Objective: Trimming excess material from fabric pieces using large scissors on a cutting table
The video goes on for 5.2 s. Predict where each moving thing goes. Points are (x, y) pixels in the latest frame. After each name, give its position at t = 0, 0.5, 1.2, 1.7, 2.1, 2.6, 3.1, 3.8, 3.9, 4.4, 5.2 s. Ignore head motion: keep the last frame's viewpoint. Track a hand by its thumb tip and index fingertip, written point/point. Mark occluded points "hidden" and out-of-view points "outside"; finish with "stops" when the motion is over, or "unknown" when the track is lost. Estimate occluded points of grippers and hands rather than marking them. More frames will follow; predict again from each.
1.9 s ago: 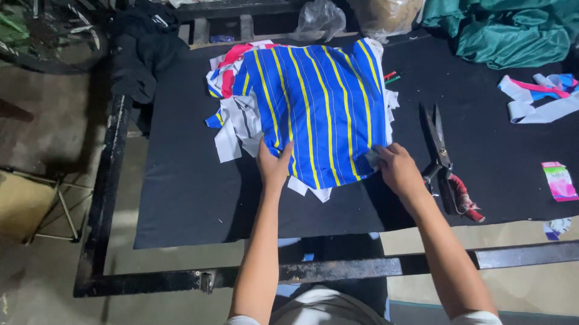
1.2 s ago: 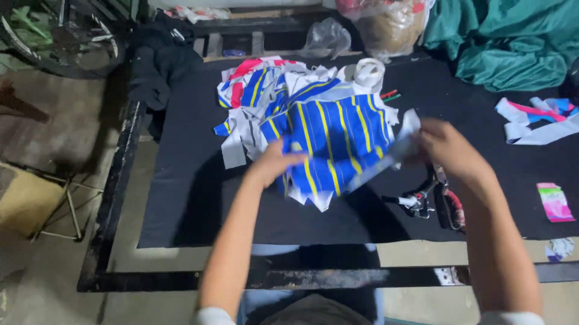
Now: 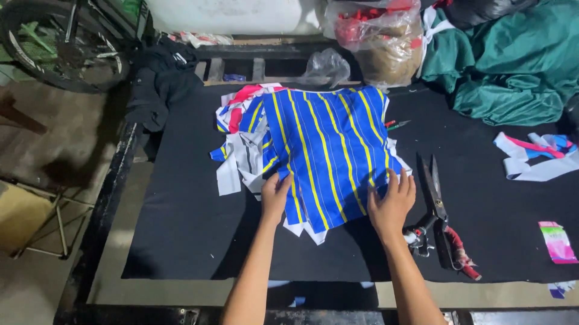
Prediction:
large scissors with wrapped handles: (440, 209) (440, 209) (438, 210) (434, 218) (419, 222) (367, 241) (317, 245) (307, 232) (305, 228) (305, 219) (304, 220)
left hand: (294, 175)/(294, 175) (293, 173)/(291, 169) (288, 173)/(288, 171) (296, 176)/(294, 176) (285, 171)/(285, 169) (281, 172)/(283, 167) (283, 172)/(287, 172) (284, 174)/(282, 168) (286, 174)/(283, 169) (291, 171)/(291, 167) (291, 176)/(289, 173)
right hand: (370, 190)/(390, 171) (410, 191)/(411, 184) (431, 236)/(448, 235) (415, 244)/(433, 243) (424, 243)/(421, 241) (371, 282)/(362, 283) (341, 298)/(335, 317) (314, 263)/(307, 262) (313, 260)/(307, 258) (311, 246)/(307, 248) (309, 247)/(305, 253)

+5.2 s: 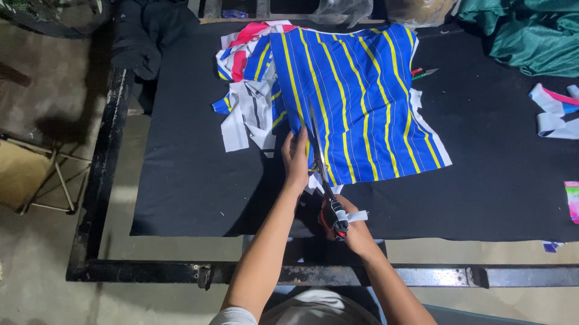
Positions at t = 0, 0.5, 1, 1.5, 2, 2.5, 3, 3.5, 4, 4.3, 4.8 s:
large scissors with wrapped handles: (324, 181) (324, 182) (324, 182) (325, 182) (325, 183) (324, 183) (324, 184) (325, 184) (362, 205) (455, 194) (477, 187)
left hand: (308, 132)/(304, 129) (308, 133)/(305, 129) (306, 134)/(306, 130) (306, 134)/(305, 131) (308, 134)/(305, 129) (307, 137)/(304, 132) (308, 131)/(306, 127) (308, 135)/(306, 130) (296, 131)/(285, 133) (295, 129)/(290, 120) (322, 141)/(303, 131)
right hand: (328, 209)/(322, 214) (327, 212)/(324, 214) (328, 212)/(326, 217) (329, 213)/(326, 218) (330, 213)/(324, 218) (328, 214)/(324, 217) (326, 214)/(319, 217) (326, 211)/(320, 213) (394, 257)/(384, 234) (452, 235)/(454, 216) (466, 221)/(470, 221)

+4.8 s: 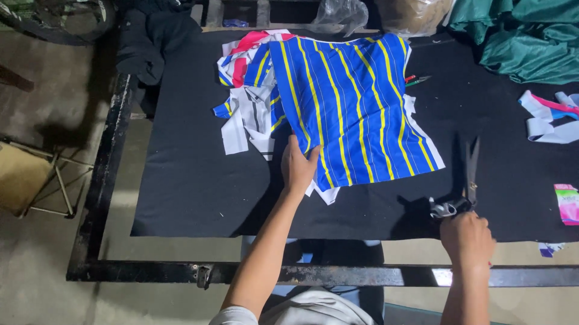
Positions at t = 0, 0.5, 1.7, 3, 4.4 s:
blue fabric with yellow stripes: (348, 112) (345, 111) (342, 89) (347, 110) (355, 147)
left hand: (320, 145)/(302, 135) (305, 137)/(296, 135) (302, 116)/(284, 108) (295, 131)/(290, 131) (312, 158)/(317, 148)
right hand: (460, 222)/(465, 223) (401, 172)/(413, 157) (442, 123)/(442, 127) (436, 159)/(426, 158) (421, 182)/(409, 164)

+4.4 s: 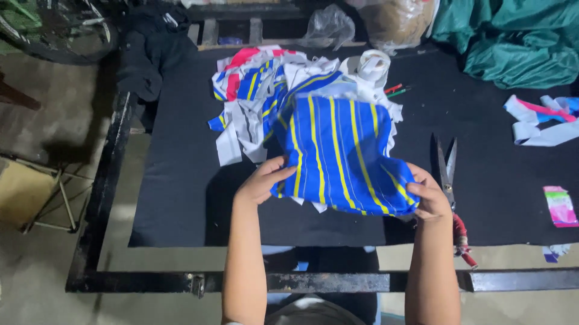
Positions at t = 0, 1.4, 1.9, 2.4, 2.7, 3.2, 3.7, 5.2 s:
blue fabric with yellow stripes: (339, 155) (337, 118) (337, 119) (334, 126) (332, 128) stops
large scissors with wrapped handles: (449, 194) (449, 194) (449, 194) (449, 194) (449, 194) (448, 194) (438, 193) (334, 212)
left hand: (298, 167)/(304, 158) (284, 142)/(276, 129) (287, 141)/(286, 132) (292, 144)/(287, 134) (284, 138)/(280, 131) (281, 137)/(274, 135) (278, 137)/(277, 140) (282, 132)/(284, 134)
right hand: (403, 187)/(392, 171) (416, 156)/(427, 142) (334, 184)/(339, 170) (346, 161)/(350, 151) (416, 181)/(433, 161) (425, 222)/(446, 220) (448, 203)/(430, 202) (342, 259)/(320, 234)

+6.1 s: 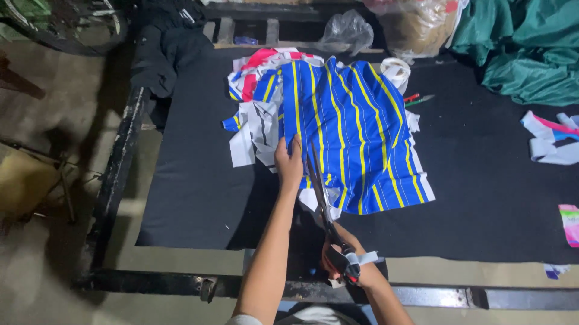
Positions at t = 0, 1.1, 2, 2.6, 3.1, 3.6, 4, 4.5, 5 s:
large scissors with wrapped handles: (325, 215) (318, 195) (319, 190) stops
left hand: (298, 137)/(295, 133) (300, 136)/(297, 133) (305, 136)/(305, 136) (305, 138)/(309, 140) (304, 139)/(309, 142) (303, 141)/(302, 139) (305, 137)/(306, 139) stops
right hand: (329, 244)/(323, 245) (317, 221)/(308, 208) (319, 215)/(316, 197) (313, 216)/(309, 204) (313, 215)/(310, 203) (315, 218)/(313, 205) (313, 215)/(312, 203) stops

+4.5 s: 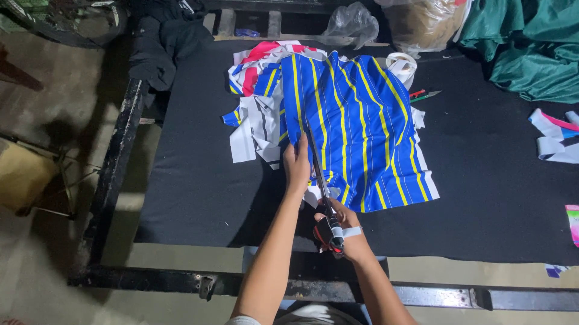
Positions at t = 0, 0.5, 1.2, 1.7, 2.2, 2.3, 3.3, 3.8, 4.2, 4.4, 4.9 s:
blue fabric with yellow stripes: (354, 131) (354, 132) (353, 129) (354, 131) (352, 131) (353, 132) (359, 105) (339, 93) (342, 122) stops
large scissors with wrapped handles: (323, 190) (323, 188) (403, 236) (482, 196) (478, 193) stops
left hand: (305, 137)/(308, 139) (304, 137)/(308, 140) (295, 131)/(292, 125) (298, 134)/(293, 128) (314, 139)/(294, 125) (325, 149)/(303, 135) (297, 99)/(293, 98) (297, 103)/(277, 103) (305, 138)/(295, 133) (290, 130)/(295, 132) (300, 139)/(293, 133)
right hand: (311, 215)/(313, 202) (312, 215)/(314, 202) (399, 277)/(408, 240) (471, 222)/(478, 213) (437, 199)/(463, 190) (410, 196)/(433, 172) (442, 124)/(429, 118) (419, 158)/(421, 159) (405, 161)/(404, 165) (426, 150)/(418, 156) (424, 158)/(420, 167)

